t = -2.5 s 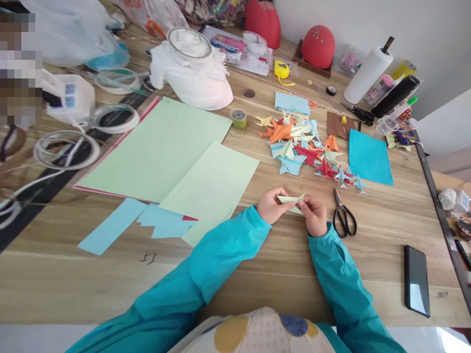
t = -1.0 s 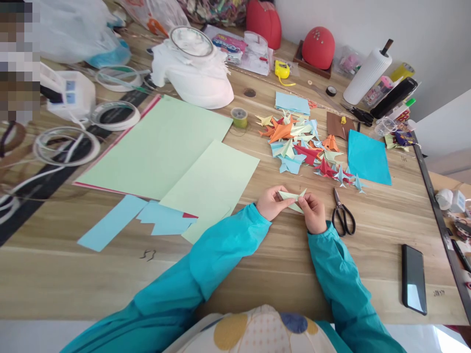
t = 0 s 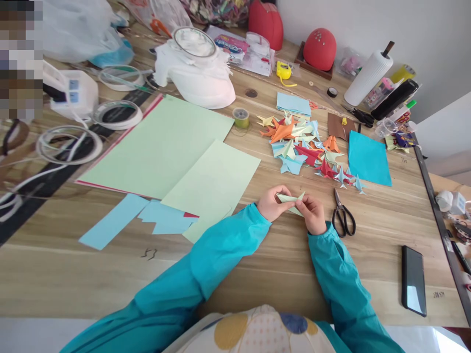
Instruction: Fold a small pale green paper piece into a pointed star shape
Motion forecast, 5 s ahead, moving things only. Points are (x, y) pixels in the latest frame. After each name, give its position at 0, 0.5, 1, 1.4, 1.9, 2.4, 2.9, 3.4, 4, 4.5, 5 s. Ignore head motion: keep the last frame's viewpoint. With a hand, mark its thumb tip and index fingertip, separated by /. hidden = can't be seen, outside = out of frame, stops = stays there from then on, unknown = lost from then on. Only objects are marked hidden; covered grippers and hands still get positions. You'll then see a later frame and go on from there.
small pale green folded paper: (292, 200) (294, 204) (295, 203) (299, 192) (296, 192) (297, 190) (300, 193) (303, 194) (307, 201) (303, 203) (303, 203)
left hand: (299, 204)/(290, 199) (300, 207)/(293, 200) (300, 206)/(293, 199) (295, 201)/(290, 177) (291, 199)/(299, 196) (290, 199)/(297, 195) (291, 200)/(299, 199) (295, 204)/(302, 203) (299, 206)/(304, 202) (299, 198)/(294, 200) (299, 199)/(290, 197)
right hand: (297, 201)/(298, 207) (299, 203)/(299, 211) (301, 202)/(299, 209) (307, 195)/(305, 200) (301, 199)/(301, 202) (298, 201)/(299, 200) (299, 200)/(298, 203) (300, 201)/(299, 203) (303, 201)/(301, 197) (299, 203)/(298, 204) (295, 207)/(294, 203)

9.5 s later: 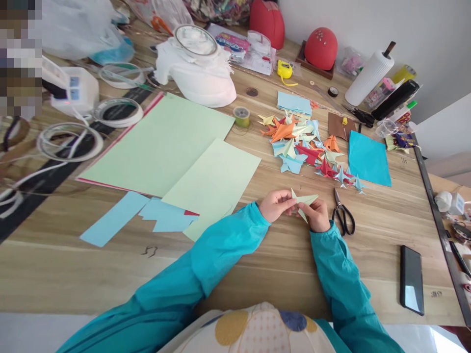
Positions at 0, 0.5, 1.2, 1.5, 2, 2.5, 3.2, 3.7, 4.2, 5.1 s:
small pale green folded paper: (304, 201) (304, 200) (305, 201) (301, 191) (297, 194) (297, 192) (294, 194) (295, 194) stops
left hand: (301, 201)/(297, 205) (302, 202)/(297, 204) (301, 202)/(297, 207) (295, 192)/(290, 197) (299, 196)/(294, 193) (296, 193)/(293, 195) (299, 201)/(296, 196) (300, 202)/(296, 197) (299, 202)/(295, 197) (299, 205)/(304, 193)

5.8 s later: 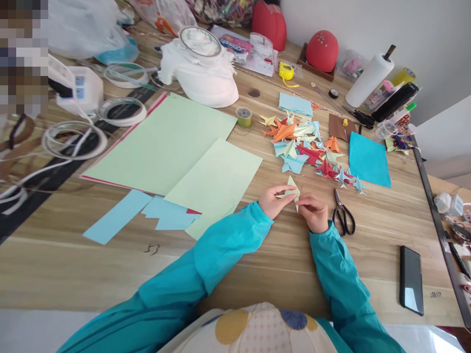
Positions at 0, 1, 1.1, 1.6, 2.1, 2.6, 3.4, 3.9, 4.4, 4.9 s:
left hand: (298, 195)/(297, 189) (299, 199)/(300, 191) (300, 199)/(300, 191) (300, 201)/(301, 191) (301, 201)/(303, 193) (298, 200)/(302, 197) (300, 199)/(290, 196) (301, 201)/(296, 196) stops
right hand: (298, 206)/(296, 205) (304, 199)/(303, 194) (304, 199)/(304, 194) (304, 199)/(303, 194) (300, 204)/(301, 199) (302, 202)/(301, 200) (302, 201)/(303, 201) stops

